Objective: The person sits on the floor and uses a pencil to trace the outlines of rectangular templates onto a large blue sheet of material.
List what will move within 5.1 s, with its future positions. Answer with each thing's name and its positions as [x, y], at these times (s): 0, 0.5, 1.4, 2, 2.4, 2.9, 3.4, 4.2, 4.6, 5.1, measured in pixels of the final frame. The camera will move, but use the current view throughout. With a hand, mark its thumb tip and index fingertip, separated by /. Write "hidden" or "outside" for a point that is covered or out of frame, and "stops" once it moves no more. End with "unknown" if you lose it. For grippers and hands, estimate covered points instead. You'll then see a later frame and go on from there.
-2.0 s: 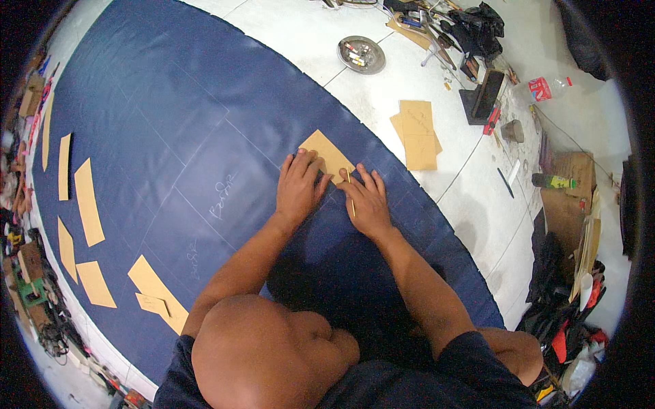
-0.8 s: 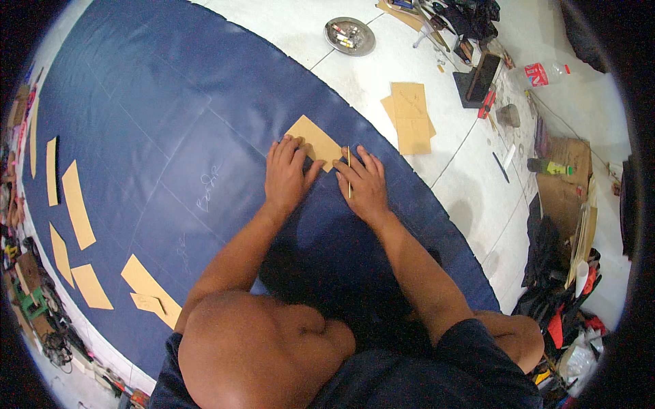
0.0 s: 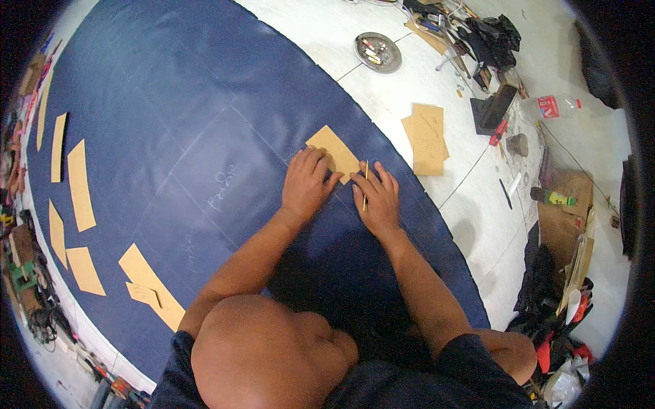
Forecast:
tan rectangular cardboard template: [335, 153] [336, 152] [334, 152] [331, 154] [333, 154] [332, 152] [350, 136] stops
thin yellow pencil: [365, 185] [345, 128] [343, 118] [354, 152] [372, 167] [385, 163] [367, 174] [376, 173] stops
left hand: [339, 175]/[330, 155] [340, 174]/[328, 155] [339, 174]/[335, 149] [334, 174]/[335, 149] [335, 173]/[333, 147] [333, 172]/[328, 149] [351, 156]/[344, 134] stops
right hand: [359, 186]/[357, 173] [333, 131]/[335, 127] [334, 119]/[337, 118] [354, 152]/[354, 149] [366, 169]/[368, 164] [381, 166]/[380, 162] [361, 175]/[359, 160] [370, 176]/[368, 162] [369, 178]/[366, 163] [368, 180]/[366, 167]

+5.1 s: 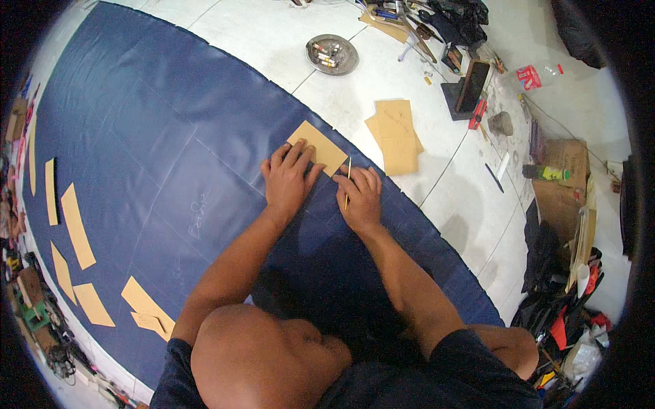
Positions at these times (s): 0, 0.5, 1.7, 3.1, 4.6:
thin yellow pencil: [348, 182] [349, 183] [372, 180] [324, 111] [359, 164]
left hand: [320, 167]/[311, 147] [321, 169]/[311, 149] [322, 168]/[310, 148] [324, 169]/[313, 151] [318, 164]/[333, 146]
right hand: [341, 188]/[337, 175] [342, 188]/[338, 175] [363, 167]/[363, 153] [314, 116]/[316, 115] [354, 162]/[357, 157]

